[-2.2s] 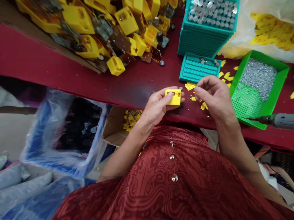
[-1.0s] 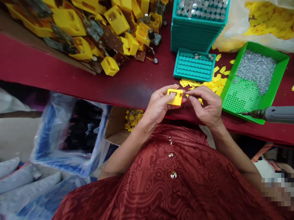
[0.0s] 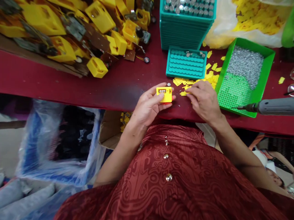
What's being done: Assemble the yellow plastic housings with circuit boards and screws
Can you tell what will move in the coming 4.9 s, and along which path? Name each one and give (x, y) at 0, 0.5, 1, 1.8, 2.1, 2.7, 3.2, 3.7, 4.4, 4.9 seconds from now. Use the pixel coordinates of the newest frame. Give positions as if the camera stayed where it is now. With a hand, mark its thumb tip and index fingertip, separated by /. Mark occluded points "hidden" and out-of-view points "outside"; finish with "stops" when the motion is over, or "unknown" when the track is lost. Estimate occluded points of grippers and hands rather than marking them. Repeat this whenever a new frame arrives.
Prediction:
yellow plastic housing with button batteries: (164, 95) (165, 94) (169, 94) (170, 94) (171, 97) (175, 101) (178, 100) (168, 99) (164, 95) (173, 96)
small yellow battery cover: hidden hidden (184, 89) (173, 90) (171, 93) (175, 97) (176, 96) (166, 96) (163, 92) (172, 92)
left hand: (168, 94)/(167, 85) (167, 94)/(167, 88) (172, 94)/(170, 86) (177, 93)/(174, 86) (173, 90)/(174, 89) (184, 105)/(177, 93) (186, 102)/(180, 91) (176, 101)/(170, 91) (165, 90)/(165, 87) (177, 91)/(176, 89)
right hand: (186, 91)/(184, 93) (184, 90)/(180, 91) (185, 89)/(185, 90) (174, 93)/(177, 93) (176, 89)/(178, 88) (176, 99)/(177, 97) (191, 98)/(190, 101) (187, 92)/(186, 95) (186, 92)/(184, 90) outside

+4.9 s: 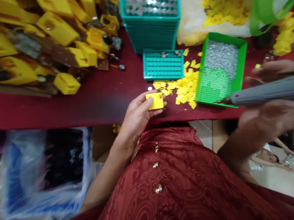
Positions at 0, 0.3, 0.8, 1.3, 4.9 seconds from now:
yellow plastic housing with button batteries: (155, 101) (168, 101) (173, 97) (172, 96) (155, 100)
small yellow battery cover: (153, 97) (166, 97) (171, 93) (171, 92) hidden
grey electric screwdriver: (262, 93) outside outside (286, 47) hidden
left hand: (157, 96)/(157, 93) (173, 96)/(168, 93) (180, 91)/(173, 90) (179, 90)/(173, 89) (153, 96)/(160, 88)
right hand: outside/(268, 65) outside/(261, 51) (290, 42)/(266, 44) (279, 46)/(263, 45) unknown

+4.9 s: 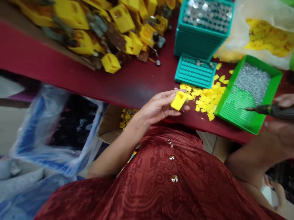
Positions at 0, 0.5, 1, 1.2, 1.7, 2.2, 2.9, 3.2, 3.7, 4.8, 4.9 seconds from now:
yellow plastic housing with button batteries: (179, 101) (125, 124) hidden hidden hidden hidden hidden hidden hidden hidden hidden
open yellow plastic housing: (133, 44) (133, 44) (133, 44) (133, 44) (133, 44) (156, 65) (139, 91) (148, 95) (155, 102) (159, 114) (160, 110)
small circuit board with wired round buzzer: (143, 56) (143, 56) (143, 56) (143, 56) (143, 63) (153, 79) (154, 90) (159, 91) (165, 101) (171, 106) (163, 97)
left hand: (180, 97)/(187, 92) (128, 118)/(132, 117) (119, 119)/(117, 118) (91, 109)/(99, 108) (135, 72)/(137, 63) (150, 74)/(156, 57) (144, 75)/(149, 94) (152, 90)/(154, 92) (157, 101)/(158, 101) (156, 93)/(175, 108) (153, 91)/(172, 102)

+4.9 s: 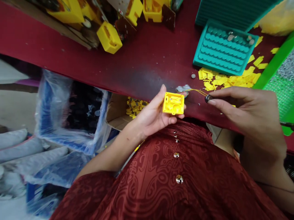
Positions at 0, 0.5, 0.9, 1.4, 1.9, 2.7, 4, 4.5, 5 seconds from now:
open yellow plastic housing: (174, 103) (171, 98) (170, 97) (174, 98) (179, 100) (194, 108) (194, 106) (197, 114) (184, 110)
small circuit board with wired round buzzer: (183, 89) (178, 88) (177, 87) (181, 86) (182, 87) (191, 87) (201, 83) (206, 96) (200, 93)
left hand: (167, 79)/(187, 93) (164, 75)/(175, 83) (163, 75)/(175, 83) (171, 77)/(180, 89) (171, 79)/(182, 87) (189, 95)/(193, 92) (202, 106)/(191, 88) (206, 114)/(197, 101) (201, 109)/(190, 98)
right hand: (209, 99)/(206, 96) (197, 94)/(193, 95) (192, 96)/(189, 94) (198, 99)/(194, 97) (199, 95)/(195, 96) (191, 106)/(185, 106) (218, 103)/(217, 94) (220, 81)/(203, 89) (198, 92)/(204, 87)

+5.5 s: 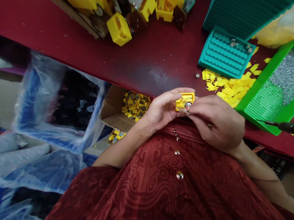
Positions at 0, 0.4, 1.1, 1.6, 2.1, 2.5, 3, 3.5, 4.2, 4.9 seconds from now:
open yellow plastic housing: (185, 101) (189, 103) (194, 106) (194, 104) (195, 102) (196, 102) (198, 99) (200, 98) (200, 99) (201, 101)
small circuit board with wired round buzzer: (185, 111) (187, 118) (198, 109) (198, 108) (198, 105) (201, 103) (202, 103) (203, 102) stops
left hand: (187, 97)/(193, 94) (194, 108)/(197, 93) (201, 117)/(202, 97) (200, 116)/(201, 94) (204, 111)/(203, 88) (205, 113)/(203, 88) (202, 108)/(208, 84) (208, 109)/(207, 84) (210, 99)/(201, 87) (207, 98)/(203, 89)
right hand: (189, 113)/(184, 117) (195, 119)/(191, 123) (206, 106)/(198, 110) (202, 106)/(199, 107) (203, 102)/(197, 104) (207, 100)/(202, 101) (207, 101)/(204, 103) (211, 101)/(206, 103) (212, 100)/(205, 95) (211, 102)/(206, 101)

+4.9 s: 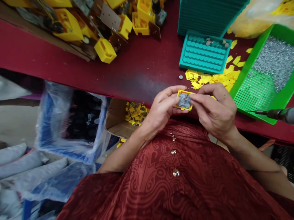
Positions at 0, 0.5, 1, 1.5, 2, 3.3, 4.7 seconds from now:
open yellow plastic housing: (184, 100) (189, 100) (189, 99) (189, 96) (189, 95) (190, 101) (190, 103)
small circuit board with wired round buzzer: (184, 100) (189, 101) (190, 99) (191, 101) (188, 106) (190, 101) (190, 103)
left hand: (187, 97)/(185, 89) (193, 108)/(189, 88) (191, 106)/(190, 86) (192, 105)/(190, 83) (188, 102)/(188, 83) (196, 100)/(190, 92) (195, 98)/(190, 92)
right hand: (193, 100)/(188, 100) (199, 98)/(196, 99) (199, 97)/(198, 98) (197, 102)/(197, 104) (197, 107)/(191, 111) (196, 97)/(191, 98) (195, 99)/(191, 99)

